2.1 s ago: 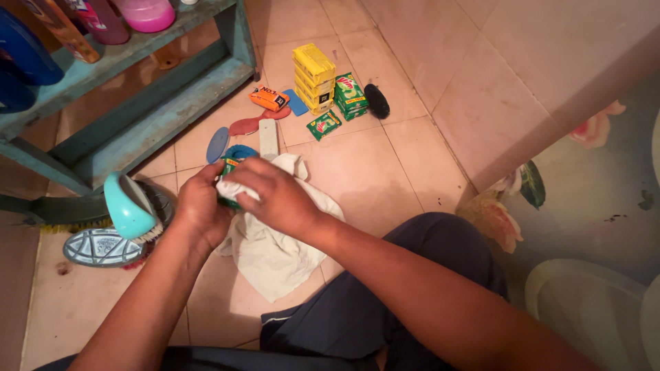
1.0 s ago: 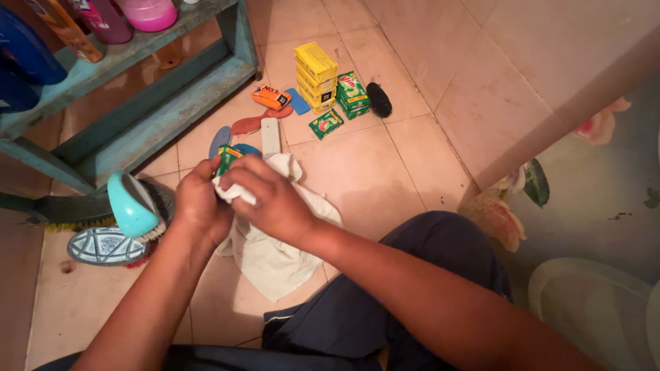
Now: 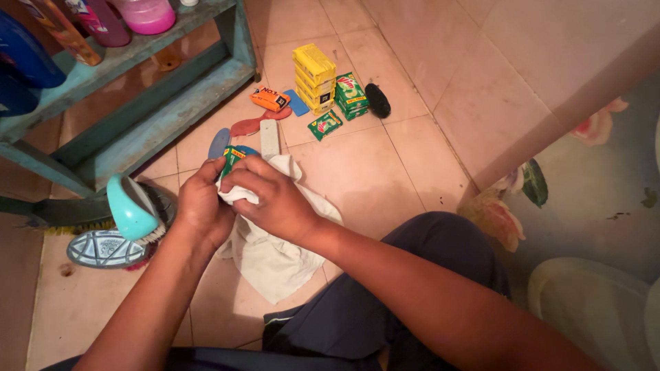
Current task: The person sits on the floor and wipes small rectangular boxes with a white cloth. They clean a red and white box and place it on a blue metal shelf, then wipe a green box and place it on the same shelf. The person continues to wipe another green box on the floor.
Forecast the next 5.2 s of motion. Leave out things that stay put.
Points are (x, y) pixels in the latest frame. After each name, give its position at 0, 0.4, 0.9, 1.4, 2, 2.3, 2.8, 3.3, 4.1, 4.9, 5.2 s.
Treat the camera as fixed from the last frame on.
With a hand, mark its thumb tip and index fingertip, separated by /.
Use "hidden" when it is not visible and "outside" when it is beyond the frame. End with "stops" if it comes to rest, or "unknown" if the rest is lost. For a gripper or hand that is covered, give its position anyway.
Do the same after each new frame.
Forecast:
green soap bar packet: (231, 165) (250, 180) (229, 169) (248, 183) (223, 167) (227, 178) (229, 172) (232, 177) (222, 175) (245, 176) (232, 171)
left hand: (219, 159)/(233, 154) (240, 163)/(249, 165) (219, 165)/(234, 158) (238, 160)/(246, 166) (209, 159)/(222, 155) (220, 162)/(229, 159) (220, 164)/(220, 159) (226, 161)/(228, 153) (216, 161)/(213, 155) (239, 160)/(246, 157) (216, 163)/(238, 157)
right hand: (236, 202)/(227, 188) (272, 158)/(269, 142) (237, 209)/(222, 192) (265, 165)/(259, 148) (234, 204)/(225, 186) (246, 186)/(240, 168) (246, 179)/(245, 163) (252, 181)/(243, 164) (230, 211)/(220, 196) (263, 162)/(266, 143) (229, 211)/(221, 191)

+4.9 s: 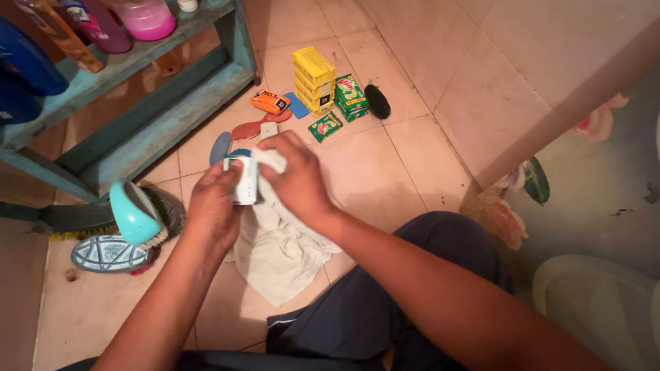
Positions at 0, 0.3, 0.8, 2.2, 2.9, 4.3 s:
green soap bar packet: (243, 180) (231, 175) (251, 185) (227, 173) (248, 183) (233, 173)
white cloth: (278, 243) (278, 259) (282, 245) (278, 253) (284, 243) (282, 253)
left hand: (237, 164)/(244, 161) (214, 168)/(237, 162) (240, 167)/(256, 166) (221, 164)/(241, 156) (234, 165)/(249, 158) (225, 169)/(243, 166)
right hand: (261, 166)/(264, 148) (228, 216)/(219, 196) (267, 165)/(265, 147) (239, 206)/(227, 183) (270, 168)/(265, 151) (238, 209)/(226, 192)

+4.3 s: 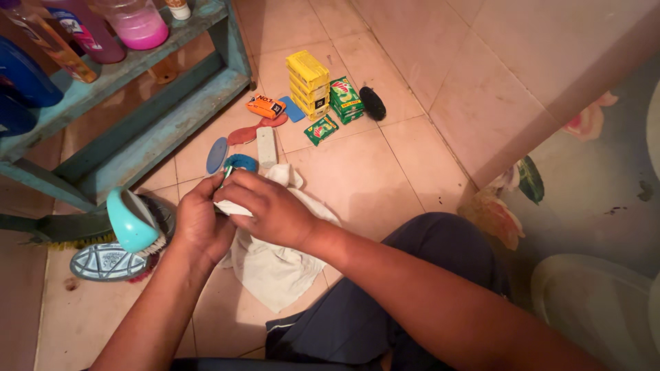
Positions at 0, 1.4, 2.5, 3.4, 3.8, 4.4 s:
green soap bar packet: (226, 178) (233, 192) (223, 196) (221, 200) (227, 198) (215, 177)
left hand: (218, 175)/(236, 171) (220, 172)/(240, 171) (215, 172)/(219, 164) (216, 176)/(227, 173) (224, 176)/(235, 172) (211, 171)/(218, 170)
right hand: (231, 215)/(218, 198) (255, 177)/(251, 157) (240, 193)/(230, 174) (237, 195)/(222, 178) (247, 187)/(235, 169) (234, 215)/(215, 198)

